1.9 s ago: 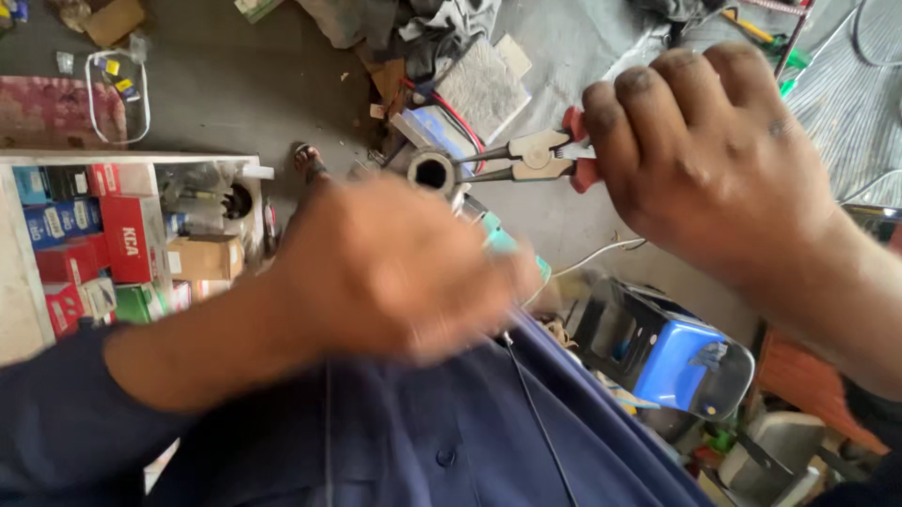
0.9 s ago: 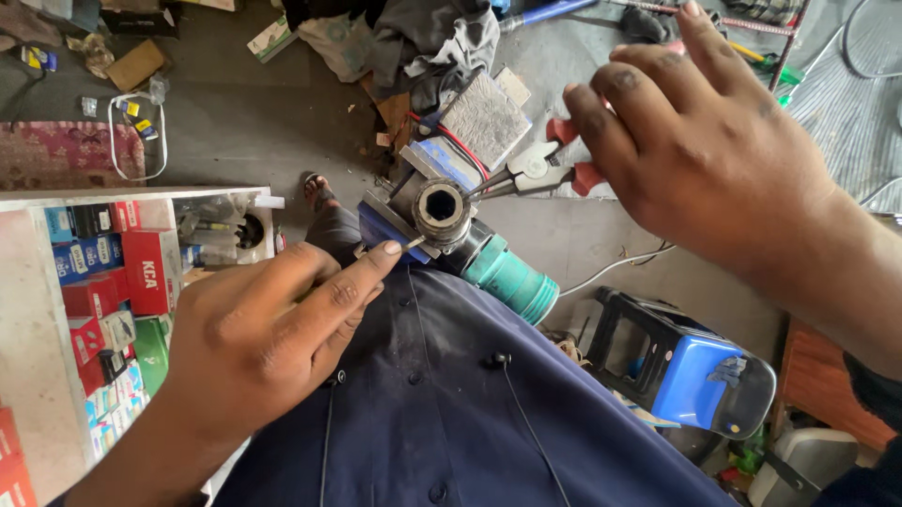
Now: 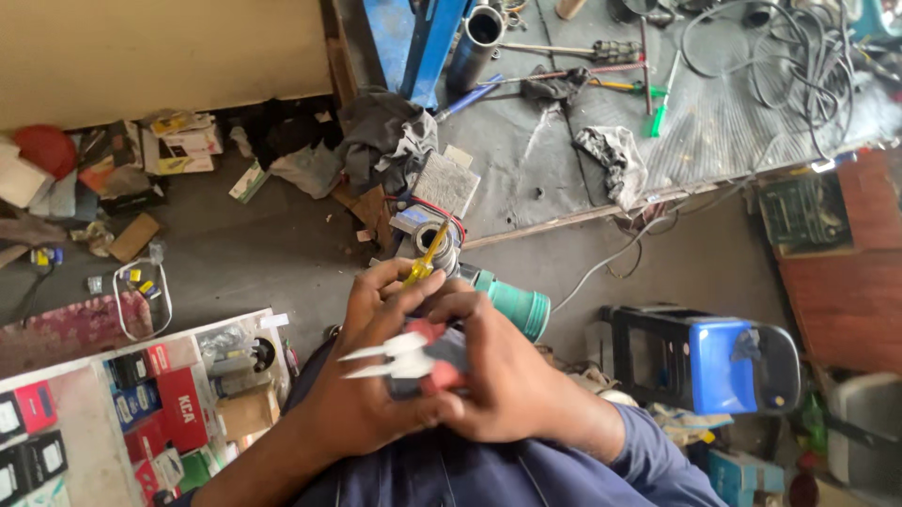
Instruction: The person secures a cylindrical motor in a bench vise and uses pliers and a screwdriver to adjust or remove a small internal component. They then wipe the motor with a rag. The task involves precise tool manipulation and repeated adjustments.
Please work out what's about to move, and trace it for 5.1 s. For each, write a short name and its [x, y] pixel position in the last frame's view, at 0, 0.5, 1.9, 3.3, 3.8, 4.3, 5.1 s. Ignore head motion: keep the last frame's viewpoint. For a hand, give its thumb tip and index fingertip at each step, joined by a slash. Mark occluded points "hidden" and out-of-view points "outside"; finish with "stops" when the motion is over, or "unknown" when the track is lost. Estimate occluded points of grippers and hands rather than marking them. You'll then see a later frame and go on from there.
red-handled circlip pliers: [420, 358] [262, 327] [530, 171] [516, 179] [518, 184] [523, 193] [529, 203]
small yellow screwdriver: [424, 263] [302, 245] [365, 314] [376, 302] [376, 291] [379, 292] [386, 290]
left hand: [455, 411]/[432, 277] [265, 365]/[307, 283] [378, 318]/[370, 293] [380, 317]/[382, 277] [382, 310]/[382, 278] [380, 312]/[379, 283] [390, 309]/[387, 281]
right hand: [432, 379]/[436, 316] [354, 437]/[400, 319] [673, 103]/[584, 66] [618, 121]/[580, 97] [625, 126]/[579, 106] [689, 145]/[586, 106] [688, 155]/[604, 113]

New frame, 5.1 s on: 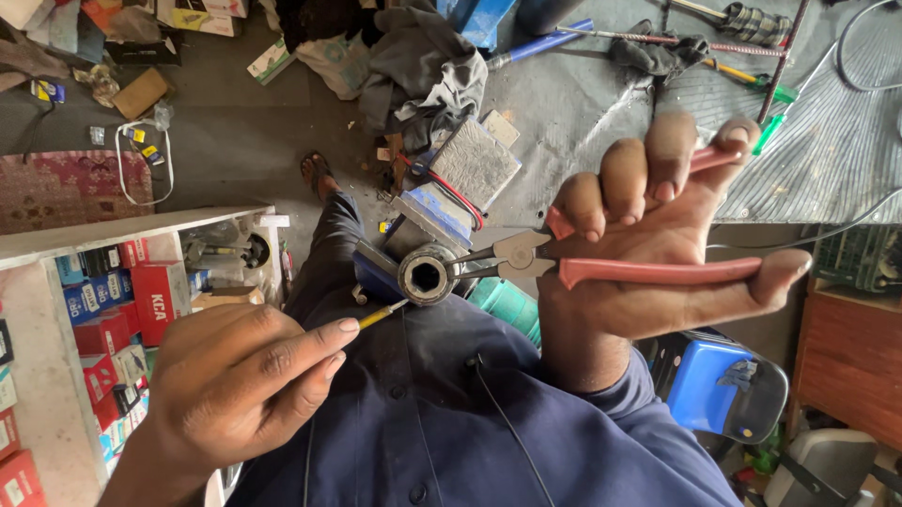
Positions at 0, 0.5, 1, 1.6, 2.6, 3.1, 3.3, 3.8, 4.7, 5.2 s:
small yellow screwdriver: [344, 331] [348, 330] [350, 329] [352, 329] [354, 329] [344, 315] [352, 323] [350, 326] [364, 310] [364, 312]
left hand: [344, 353]/[346, 323] [347, 347]/[353, 316] [339, 345]/[357, 316] [340, 350]/[360, 317] [339, 350]/[360, 319] [336, 337]/[348, 306] [342, 348]/[354, 312] [344, 351]/[353, 316] [376, 311]/[376, 303] [367, 328]/[372, 310]
right hand: [821, 269]/[723, 167] [819, 269]/[726, 172] [817, 273]/[728, 172] [813, 265]/[730, 175] [810, 272]/[737, 184] [816, 270]/[732, 188] [814, 269]/[733, 182] [822, 269]/[740, 172] [807, 261]/[724, 180] [810, 255]/[728, 173]

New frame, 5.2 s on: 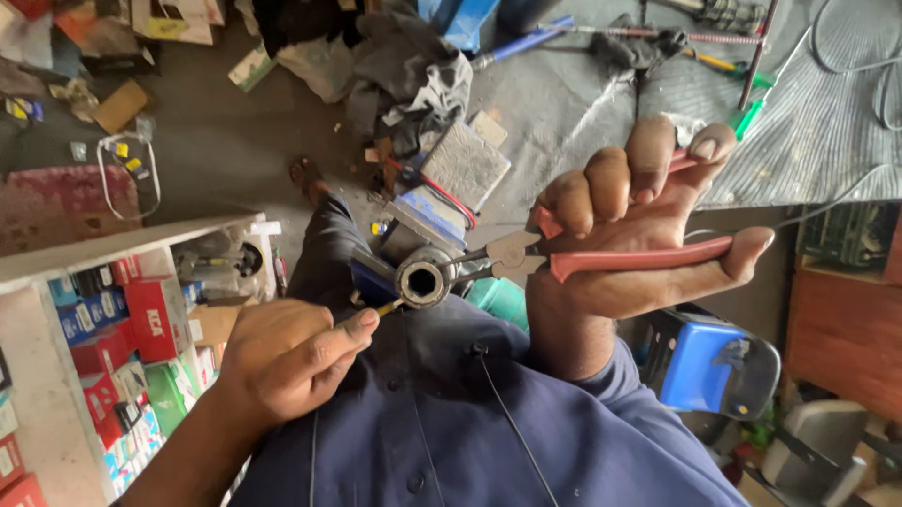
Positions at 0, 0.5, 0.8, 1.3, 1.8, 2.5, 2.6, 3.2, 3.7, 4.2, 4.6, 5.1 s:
red-handled circlip pliers: [555, 244] [559, 241] [556, 246] [554, 235] [552, 237] [554, 220] [553, 216] [555, 209] [562, 247] [566, 241] [570, 260] [569, 261]
small yellow screwdriver: [362, 320] [363, 324] [364, 322] [359, 321] [362, 319] [358, 317] [361, 315] [336, 314] [345, 320] [331, 322] [331, 323] [350, 325]
left hand: [366, 334]/[371, 317] [363, 343]/[371, 319] [369, 334]/[375, 309] [363, 342]/[366, 314] [370, 338]/[367, 319] [374, 329]/[370, 308] [381, 326]/[378, 301] [363, 333]/[372, 291] [372, 329]/[372, 295] [353, 341]/[365, 302] [345, 346]/[369, 309] [354, 358]/[368, 319]
right hand: [785, 242]/[704, 168] [787, 220]/[699, 173] [794, 239]/[693, 177] [804, 223]/[678, 141] [770, 230]/[676, 168] [765, 214]/[675, 152] [761, 206]/[676, 149] [755, 187]/[670, 148] [803, 317]/[710, 179] [744, 255]/[717, 146] [733, 287]/[732, 190] [805, 300]/[752, 180]

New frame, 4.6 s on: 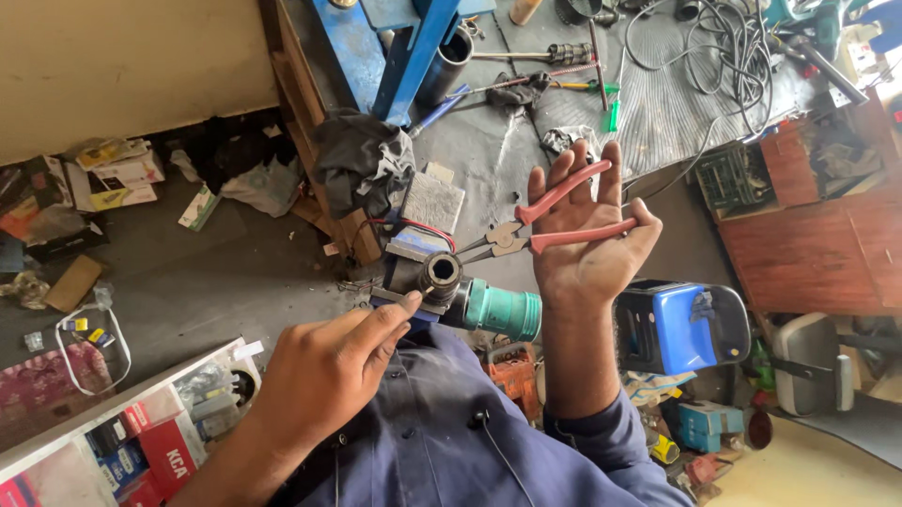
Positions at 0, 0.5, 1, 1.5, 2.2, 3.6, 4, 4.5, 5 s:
red-handled circlip pliers: [536, 228] [535, 225] [530, 226] [531, 224] [519, 207] [528, 225] stops
small yellow screwdriver: [392, 318] [405, 316] [405, 324] [405, 324] [404, 320] [343, 329] [324, 441] [379, 309] [355, 298]
left hand: [406, 335]/[417, 296] [416, 340]/[416, 308] [415, 334]/[412, 300] [417, 337]/[411, 305] [417, 333]/[416, 300] [377, 325]/[382, 290] [354, 388]/[340, 380] [395, 306]/[407, 261] [381, 310]/[400, 262]
right hand: [640, 200]/[612, 144] [677, 186]/[618, 132] [643, 183]/[596, 149] [640, 176]/[605, 147] [616, 137]/[573, 126] [641, 182]/[588, 139] [639, 170]/[595, 150] [641, 161]/[597, 135] [644, 173]/[594, 152]

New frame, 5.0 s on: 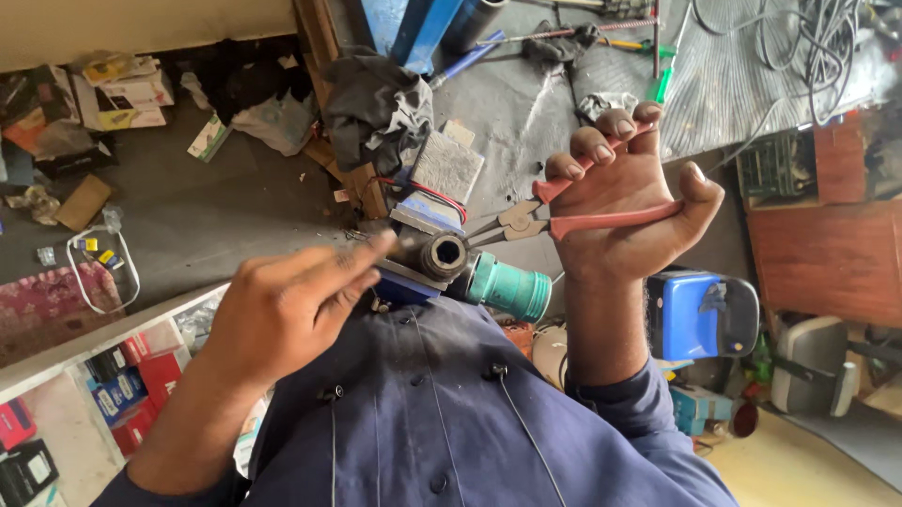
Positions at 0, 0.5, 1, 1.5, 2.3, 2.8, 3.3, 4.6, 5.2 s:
red-handled circlip pliers: [554, 208] [558, 215] [554, 203] [544, 188] stops
small yellow screwdriver: [347, 276] [326, 300] [359, 308] [388, 315] [396, 310] [396, 307] [393, 300] stops
left hand: [375, 289]/[401, 242] [354, 274]/[359, 231] [360, 286]/[374, 262] [388, 325]/[408, 289] [399, 329]/[413, 289] [398, 330]/[415, 284] [395, 325]/[409, 278] stops
right hand: [704, 169]/[647, 136] [699, 186]/[660, 141] [694, 157]/[639, 118] [669, 119]/[619, 89] [671, 118]/[619, 102] [655, 113]/[605, 101] [657, 103]/[611, 98] stops

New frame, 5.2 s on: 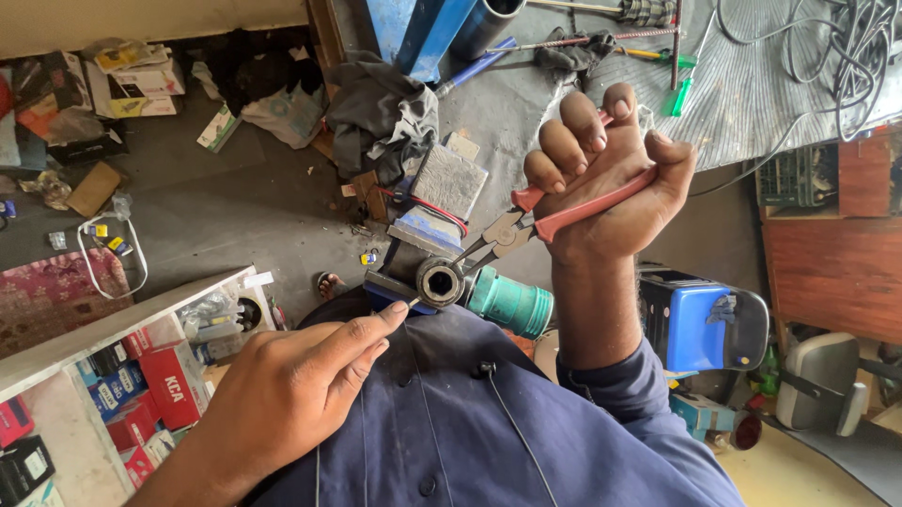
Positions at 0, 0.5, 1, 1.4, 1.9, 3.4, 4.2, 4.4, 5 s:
red-handled circlip pliers: [538, 213] [536, 211] [535, 212] [536, 211] [546, 224] [767, 356] [646, 187] [607, 158] [595, 201]
small yellow screwdriver: [382, 325] [390, 326] [395, 322] [388, 318] [357, 304] hidden [485, 127] stops
stained white-grey rag: [644, 121] [644, 121] [644, 121] [644, 121] [644, 121] [644, 121] [644, 121] [625, 133] [523, 273]
left hand: [382, 352]/[400, 304] [380, 352]/[405, 307] [383, 327]/[409, 300] [383, 336]/[390, 315] [375, 311]/[399, 296] unknown
right hand: [667, 132]/[620, 127] [662, 130]/[616, 125] [661, 130]/[616, 126] [665, 131]/[619, 126] [679, 170]/[625, 150] [822, 359]/[794, 335] [695, 218]/[736, 163] [681, 197]/[720, 146] [646, 352]/[600, 311]

